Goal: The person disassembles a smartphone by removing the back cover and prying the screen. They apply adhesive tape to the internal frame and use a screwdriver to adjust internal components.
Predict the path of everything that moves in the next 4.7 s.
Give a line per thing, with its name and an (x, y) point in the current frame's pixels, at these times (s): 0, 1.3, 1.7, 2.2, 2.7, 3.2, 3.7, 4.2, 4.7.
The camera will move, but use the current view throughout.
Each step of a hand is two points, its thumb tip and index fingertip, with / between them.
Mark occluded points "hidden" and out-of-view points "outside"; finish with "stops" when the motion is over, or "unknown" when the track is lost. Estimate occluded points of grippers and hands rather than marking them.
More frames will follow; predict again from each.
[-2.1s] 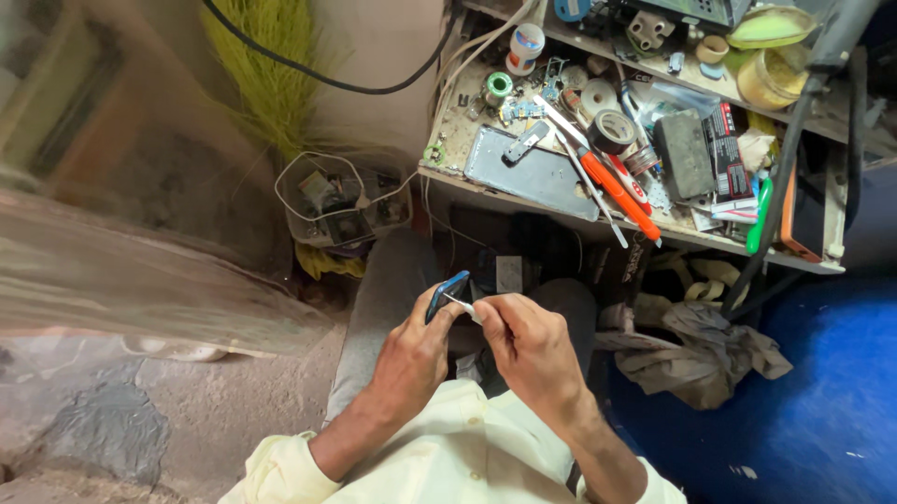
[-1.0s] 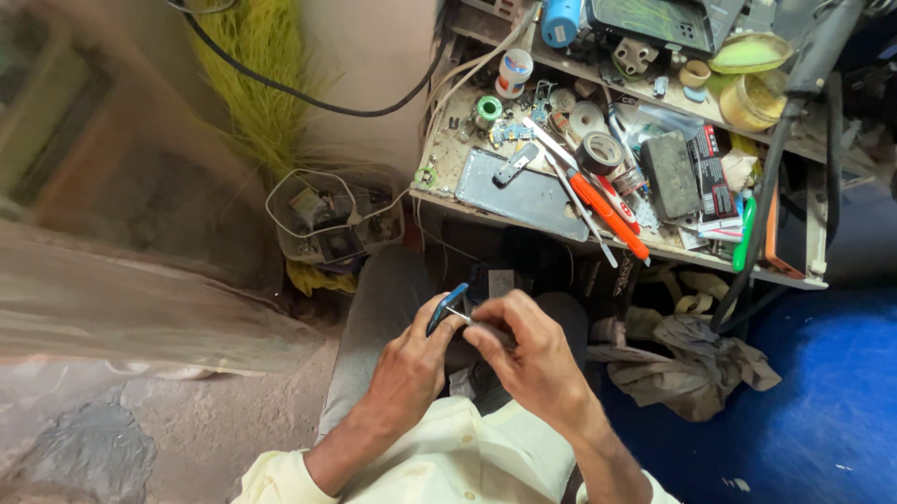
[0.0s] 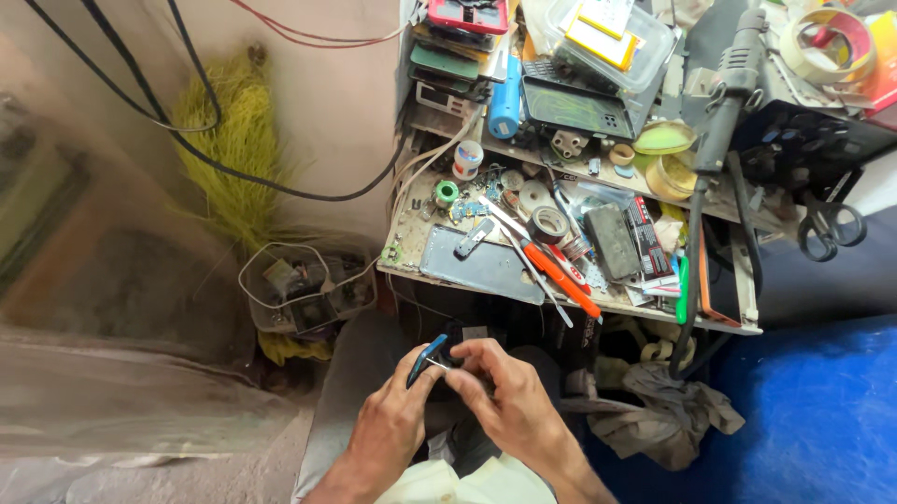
blue smartphone with back cover removed: (428, 360) (403, 399) (430, 401) (421, 410) (420, 413) (420, 414) (418, 413) (418, 396) (416, 395)
small precision screwdriver: (448, 370) (541, 281) (483, 380) (477, 398) (478, 401) (471, 405) (488, 377) stops
left hand: (414, 400)/(436, 364) (405, 386)/(415, 368) (431, 372)/(440, 358) (424, 379)/(432, 375) (425, 385)/(431, 381) (425, 386)/(428, 380) (426, 390)/(432, 377) (425, 399)/(433, 378) (424, 399)/(432, 378)
right hand: (453, 378)/(459, 349) (520, 278)/(531, 264) (468, 384)/(479, 364) (460, 404)/(472, 379) (461, 404)/(466, 384) (458, 410)/(462, 390) (472, 376)/(483, 360) (467, 375)/(476, 359) (465, 375)/(475, 356)

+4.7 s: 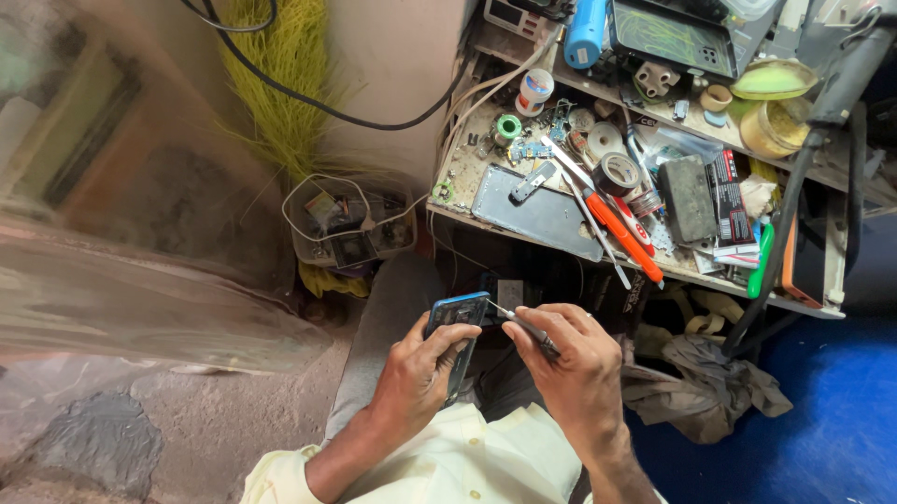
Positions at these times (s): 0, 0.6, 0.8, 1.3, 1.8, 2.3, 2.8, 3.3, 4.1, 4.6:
blue smartphone with back cover removed: (455, 340) (457, 329) (456, 325) (453, 317) (451, 315) (449, 315) (453, 316) (450, 319) (487, 328) (488, 301)
small precision screwdriver: (528, 330) (523, 327) (516, 327) (499, 313) (511, 322) (499, 313) (500, 312) (506, 317) (505, 347) (543, 332)
left hand: (462, 346)/(474, 326) (455, 356)/(474, 327) (455, 353)/(472, 328) (454, 347)/(468, 324) (450, 346)/(467, 323) (448, 347)/(466, 323) (444, 349)/(467, 324) (444, 348)/(466, 323) (506, 364)/(469, 262) (514, 340)/(438, 246)
right hand: (510, 327)/(522, 310) (506, 328)/(523, 312) (503, 327)/(517, 309) (504, 317)/(510, 308) (500, 317)/(510, 302) (499, 322)/(512, 287) (506, 317)/(516, 282) (511, 313)/(508, 295) (494, 353)/(481, 336) (530, 326)/(520, 321)

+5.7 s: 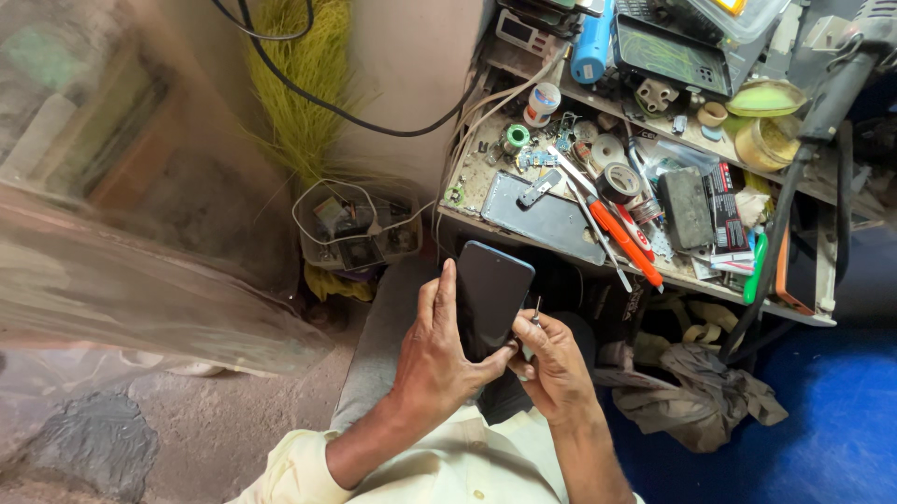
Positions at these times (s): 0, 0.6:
left hand: (509, 352)/(441, 257) (491, 358)/(444, 262)

